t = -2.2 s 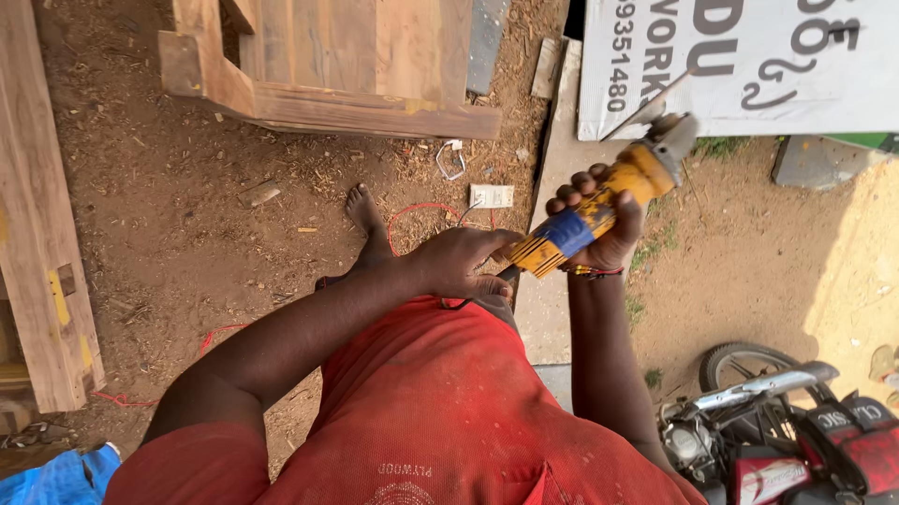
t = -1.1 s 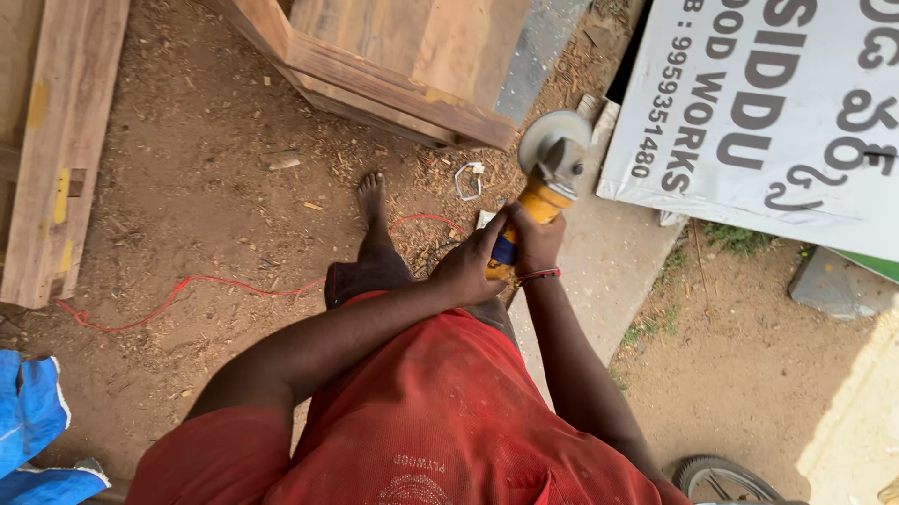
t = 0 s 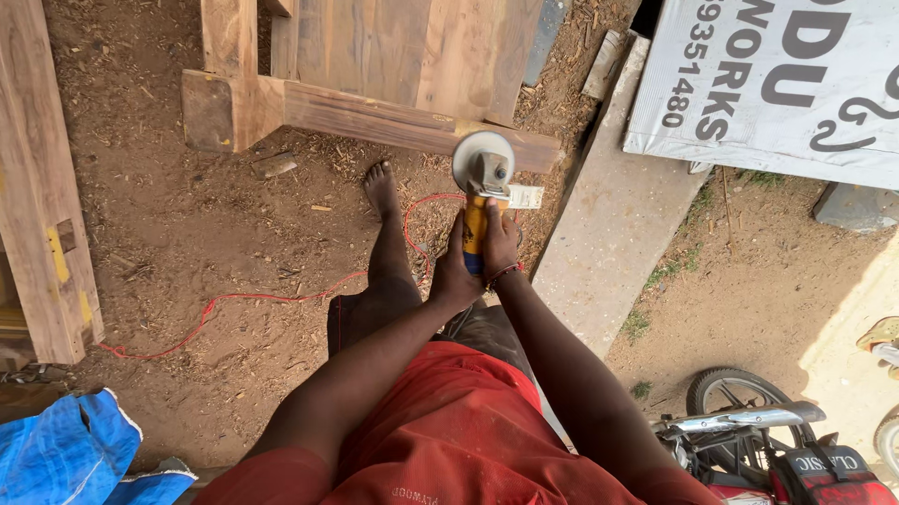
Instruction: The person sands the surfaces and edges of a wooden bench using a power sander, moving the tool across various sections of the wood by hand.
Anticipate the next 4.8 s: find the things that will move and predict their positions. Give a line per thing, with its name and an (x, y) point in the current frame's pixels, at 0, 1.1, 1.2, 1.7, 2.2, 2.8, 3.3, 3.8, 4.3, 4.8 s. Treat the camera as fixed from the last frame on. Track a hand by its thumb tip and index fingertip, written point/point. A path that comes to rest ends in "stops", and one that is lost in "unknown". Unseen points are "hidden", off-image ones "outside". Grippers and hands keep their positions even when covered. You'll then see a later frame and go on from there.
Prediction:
yellow angle grinder with sanding disc: (483, 210) (519, 200) (512, 201) (458, 197) (453, 205) (502, 222) (509, 222) (466, 205) (494, 216) (522, 215)
left hand: (493, 268)/(456, 212) (526, 263)/(496, 197) (519, 263)/(487, 201) (478, 255)/(433, 199) (478, 261)/(431, 209) (510, 281)/(480, 220) (514, 282)/(488, 222) (492, 264)/(445, 210) (510, 277)/(471, 220) (518, 277)/(496, 214)
right hand: (494, 202)/(479, 213) (541, 191)/(514, 198) (531, 193)/(504, 200) (460, 183)/(450, 199) (457, 192)/(447, 206) (517, 212)/(494, 216) (529, 214)/(507, 220) (467, 191)/(461, 207) (503, 203)/(489, 218) (536, 208)/(509, 214)

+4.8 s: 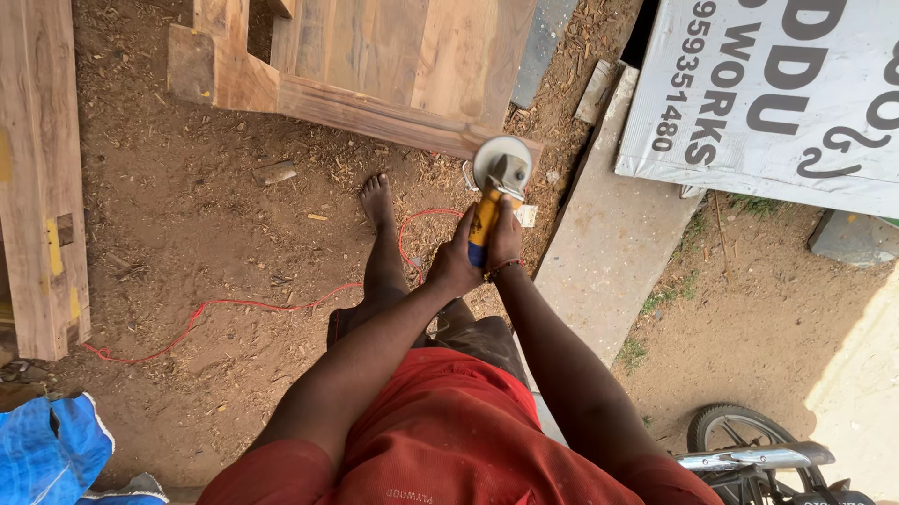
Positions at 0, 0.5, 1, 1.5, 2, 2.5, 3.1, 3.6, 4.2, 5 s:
yellow angle grinder with sanding disc: (493, 206) (485, 223) (473, 223) (419, 193) (456, 206) (488, 205) (345, 175) (338, 169) (314, 183) (320, 160)
left hand: (488, 267)/(468, 203) (484, 283)/(461, 223) (483, 282)/(449, 224) (451, 250)/(398, 199) (468, 271)/(430, 209) (489, 269)/(464, 204) (373, 234)/(315, 184) (365, 224)/(305, 179) (347, 225)/(276, 191) (356, 212)/(290, 170)
right hand: (507, 199)/(482, 207) (495, 215)/(478, 226) (486, 217)/(470, 230) (420, 181)/(414, 196) (465, 195)/(452, 211) (507, 198)/(484, 205) (349, 164)/(355, 182) (343, 156)/(345, 174) (314, 167)/(333, 184) (320, 142)/(334, 164)

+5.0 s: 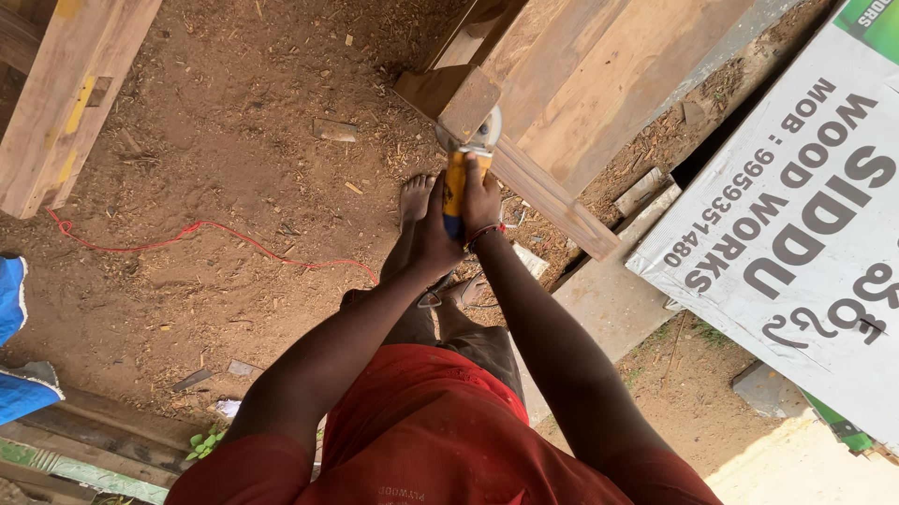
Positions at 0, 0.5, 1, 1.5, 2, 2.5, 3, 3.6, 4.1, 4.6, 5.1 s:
yellow angle grinder with sanding disc: (464, 171) (511, 225) (502, 238) (525, 247) (581, 299) (576, 293) (508, 213) (614, 297) (612, 306) (601, 303) (594, 311)
left hand: (472, 237)/(440, 171) (501, 287)/(488, 216) (504, 292)/(489, 231) (527, 312)/(524, 253) (556, 345)/(566, 285) (552, 341)/(557, 279) (512, 281)/(497, 214) (583, 342)/(596, 282) (586, 348)/(603, 294) (581, 351)/(595, 293) (575, 356)/(589, 297)
right hand: (473, 155)/(462, 174) (529, 218)/(505, 221) (497, 235)/(487, 234) (521, 246)/(510, 238) (585, 298)/(565, 290) (578, 294)/(564, 284) (503, 211)/(495, 209) (617, 296)/(600, 285) (608, 304)/(593, 294) (598, 301)/(581, 290) (594, 307)/(579, 297)

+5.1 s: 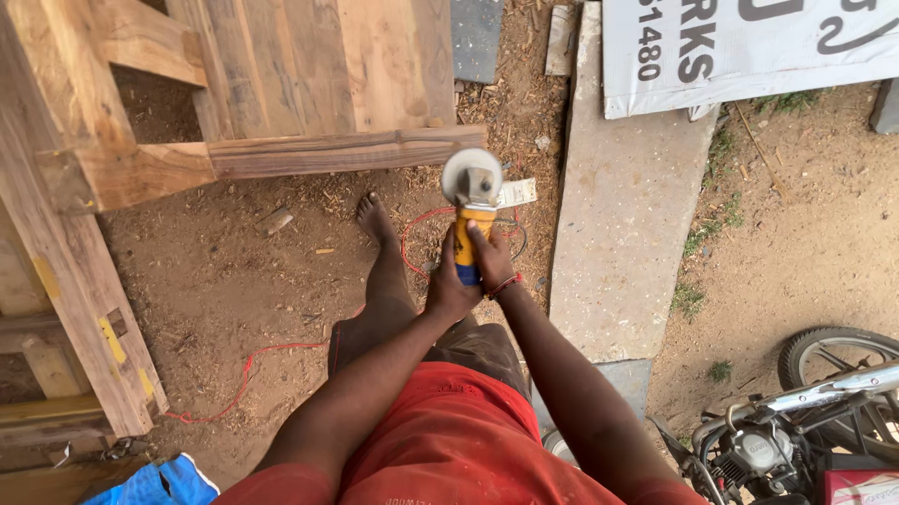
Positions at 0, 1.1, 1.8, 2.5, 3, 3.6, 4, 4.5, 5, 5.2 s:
yellow angle grinder with sanding disc: (473, 223) (423, 224) (334, 234) (356, 220) (467, 210) (342, 218) (442, 203) (460, 189) (555, 249) (556, 230)
left hand: (488, 274)/(447, 219) (446, 277)/(395, 231) (375, 282)/(308, 244) (399, 269)/(340, 230) (479, 266)/(440, 213) (386, 260)/(323, 221) (452, 254)/(414, 202) (479, 241)/(444, 190) (526, 301)/(531, 240) (531, 289)/(526, 224)
right hand: (469, 221)/(462, 220) (423, 221)/(417, 221) (330, 235)/(336, 231) (347, 223)/(354, 219) (468, 209)/(459, 212) (338, 222)/(339, 218) (446, 202)/(437, 201) (460, 197)/(449, 195) (542, 245)/(540, 241) (534, 221)/(542, 218)

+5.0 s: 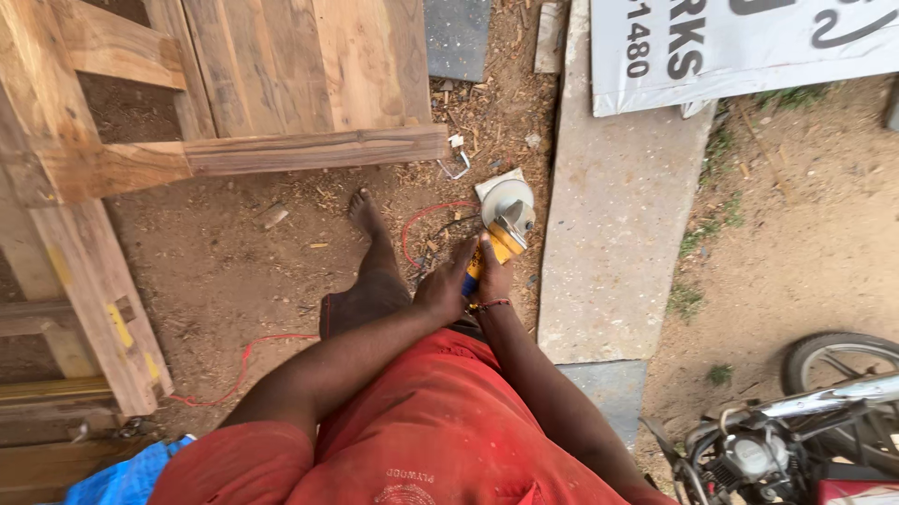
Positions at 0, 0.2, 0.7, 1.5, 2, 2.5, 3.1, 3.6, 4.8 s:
yellow angle grinder with sanding disc: (499, 243) (498, 222) (431, 183) (445, 165) (443, 152) (435, 144) (512, 220) (475, 223) (341, 218)
left hand: (468, 296)/(470, 233) (472, 283)/(462, 217) (365, 255)/(344, 222) (359, 55)/(358, 39) (357, 59)/(356, 42) (355, 59)/(356, 34) (436, 179)/(460, 153) (467, 305)/(458, 239) (319, 300)/(299, 237)
right hand: (485, 238)/(488, 234) (476, 214)/(488, 210) (413, 193)/(443, 177) (428, 167)/(439, 160) (425, 157)/(436, 152) (415, 152)/(435, 142) (492, 218)/(504, 214) (454, 229)/(466, 219) (326, 208)/(346, 197)

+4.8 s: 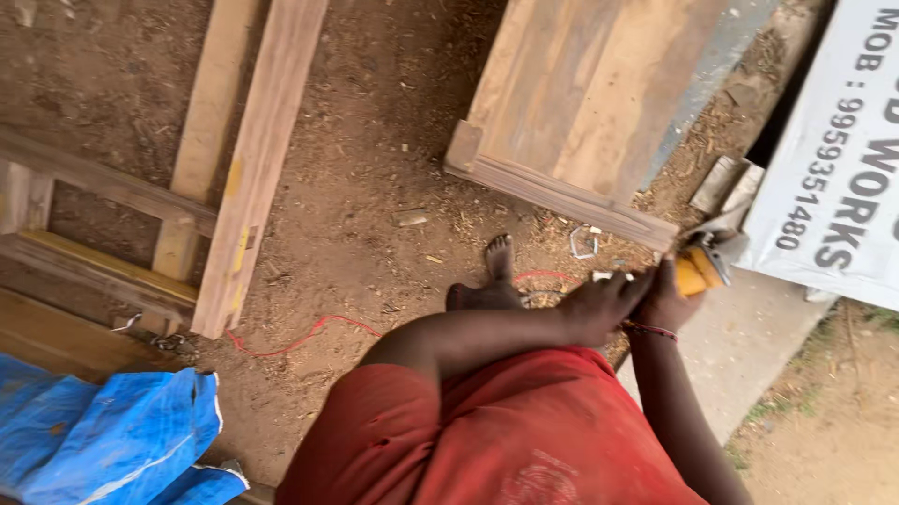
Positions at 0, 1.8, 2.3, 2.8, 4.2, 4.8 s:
yellow angle grinder with sanding disc: (694, 271) (515, 208) (516, 203) (516, 196) (515, 191) (512, 199)
right hand: (673, 256)/(689, 253) (499, 200)/(538, 172) (501, 192)/(539, 167) (501, 184)/(543, 156) (497, 182)/(541, 154) (497, 192)/(534, 168)

